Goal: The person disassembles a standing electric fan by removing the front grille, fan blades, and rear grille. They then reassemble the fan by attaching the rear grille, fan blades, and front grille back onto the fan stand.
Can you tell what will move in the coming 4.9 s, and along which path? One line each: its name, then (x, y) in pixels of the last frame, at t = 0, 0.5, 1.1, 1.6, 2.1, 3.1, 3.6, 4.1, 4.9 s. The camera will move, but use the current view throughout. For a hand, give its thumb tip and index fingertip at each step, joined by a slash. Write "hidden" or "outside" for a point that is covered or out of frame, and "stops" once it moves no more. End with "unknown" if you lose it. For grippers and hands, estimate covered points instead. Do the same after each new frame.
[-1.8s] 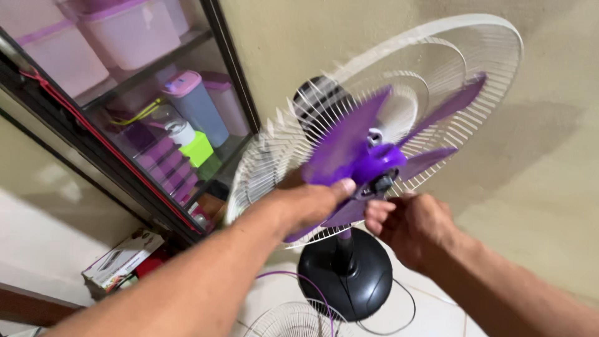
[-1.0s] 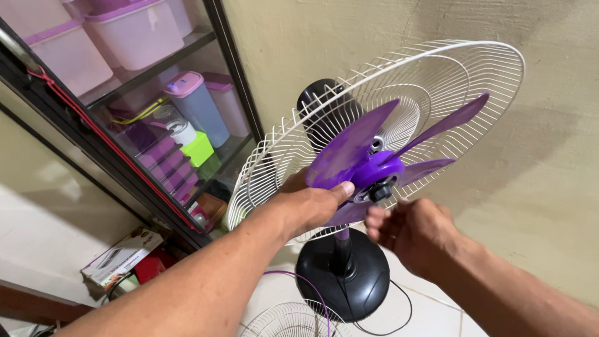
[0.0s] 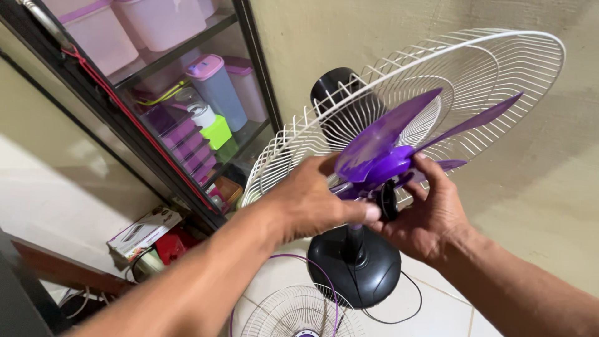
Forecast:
purple five-blade fan propeller: (388, 167) (404, 188) (473, 251) outside outside outside outside outside outside
black round blade cap: (387, 201) (430, 208) (506, 257) outside outside (359, 334) outside stops
white wire rear grille with open hub: (393, 136) (386, 146) (368, 147) stops
left hand: (369, 217)/(369, 176) (279, 127)/(295, 121) (326, 202)/(338, 202) outside outside outside outside outside outside
right hand: (418, 156)/(392, 173) (441, 183)/(423, 193) (510, 233)/(508, 251) (535, 312)/(521, 324) outside (366, 334)/(363, 332) (361, 335)/(360, 329) outside outside

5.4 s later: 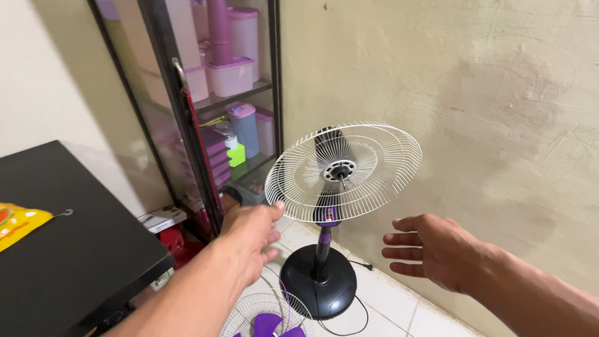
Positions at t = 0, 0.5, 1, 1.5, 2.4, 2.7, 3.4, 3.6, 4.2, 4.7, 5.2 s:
white wire rear grille with open hub: (340, 170) (341, 173) (343, 177) stops
left hand: (283, 208)/(275, 212) (321, 162)/(294, 134) (308, 160)/(298, 145) (306, 159)/(301, 161) (302, 159)/(297, 163) (303, 158)/(300, 160) (302, 158)/(299, 159) (302, 157)/(298, 157) (298, 157)/(295, 157) stops
right hand: (401, 223)/(393, 230) (374, 179)/(368, 187) (342, 171)/(341, 177) (341, 179)/(355, 172) (354, 168)/(350, 173) (342, 170)/(340, 175) (353, 170)/(344, 177) (359, 173)/(353, 185) (347, 172)/(345, 175) (347, 166)/(343, 169) (355, 168)/(348, 177)

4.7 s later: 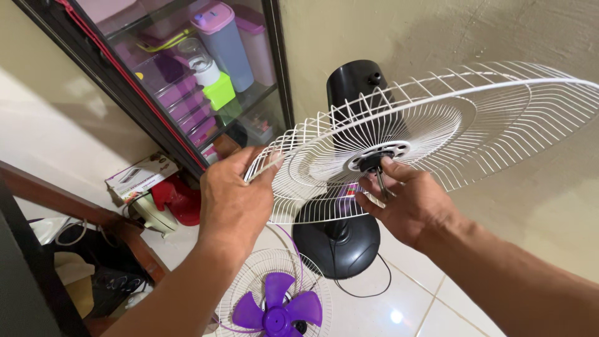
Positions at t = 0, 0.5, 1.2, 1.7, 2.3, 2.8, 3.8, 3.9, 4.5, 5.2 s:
white wire rear grille with open hub: (379, 155) (375, 155) (374, 156) (375, 159) (370, 152) (371, 167) outside outside (394, 306) (393, 282)
black plastic ring nut: (373, 161) (373, 159) (374, 159) (369, 164) (369, 167) (395, 206) outside outside (475, 316) (425, 291)
left hand: (278, 156)/(275, 148) (277, 158)/(276, 151) (279, 157)/(276, 152) (277, 161)/(272, 158) (276, 150)/(273, 142) (278, 171)/(274, 160) outside outside outside (371, 314)/(366, 322)
right hand: (383, 154)/(375, 158) (398, 151)/(382, 170) (397, 158)/(390, 165) (381, 160)/(375, 162) (387, 163)/(378, 165) (417, 198)/(405, 198) outside outside (489, 323)/(484, 316) (434, 301)/(432, 302)

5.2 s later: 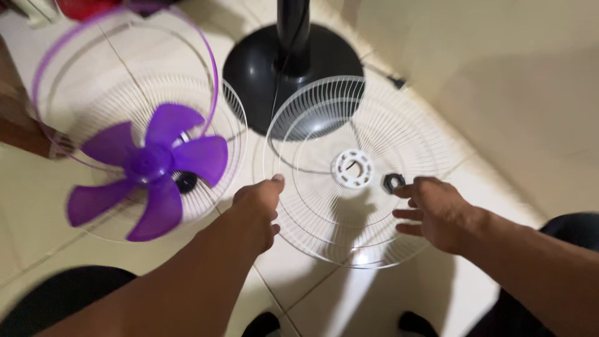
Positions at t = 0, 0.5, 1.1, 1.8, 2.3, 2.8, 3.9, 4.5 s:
white wire rear grille with open hub: (353, 169) (362, 183) stops
black plastic ring nut: (394, 183) (426, 216) stops

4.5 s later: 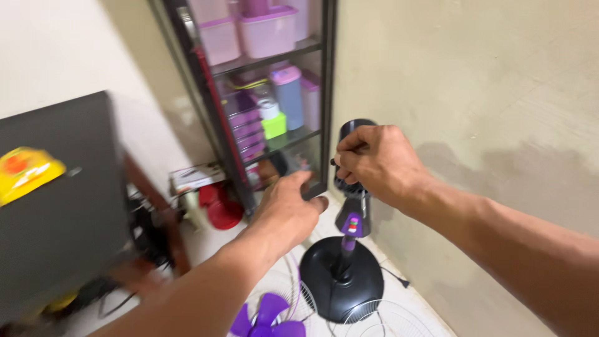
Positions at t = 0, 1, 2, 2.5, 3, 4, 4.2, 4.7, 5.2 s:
small black oscillation knob pin: (334, 163) outside outside stops
left hand: (324, 200)/(306, 174) outside outside (364, 330)/(352, 314) (330, 329)/(348, 326) outside outside outside outside/(292, 323)
right hand: (342, 156)/(341, 155) outside outside (365, 328)/(357, 332) outside/(372, 331) outside outside outside outside/(500, 333)

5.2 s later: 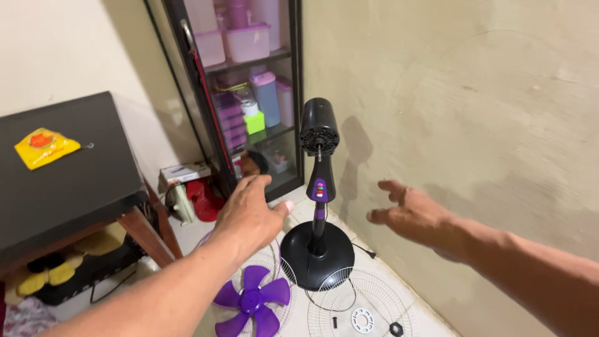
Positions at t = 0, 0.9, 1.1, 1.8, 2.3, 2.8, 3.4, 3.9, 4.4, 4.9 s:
white wire rear grille with open hub: (362, 320) (362, 320) (362, 320) (362, 320) (362, 320) (361, 326) (367, 315) (333, 305) (322, 268) (344, 225)
black plastic ring nut: (396, 329) (396, 329) (396, 329) (396, 329) (396, 329) (387, 335) (342, 310) (370, 322) (377, 301) (371, 239)
left hand: (289, 206)/(264, 176) (214, 165)/(190, 136) (255, 179)/(231, 158) (338, 264)/(320, 246) (326, 304)/(311, 294) (321, 326)/(319, 325) (324, 310)/(324, 309) (300, 288)/(300, 289) (291, 250)/(287, 255) (303, 196)/(300, 200)
right hand: (367, 217)/(382, 186) (346, 234)/(380, 177) (375, 245)/(400, 196) (423, 281)/(427, 269) (400, 321)/(405, 317) outside/(385, 333) (339, 313)/(345, 314) (369, 312)/(372, 320) (376, 293)/(377, 298) (374, 235)/(364, 233)

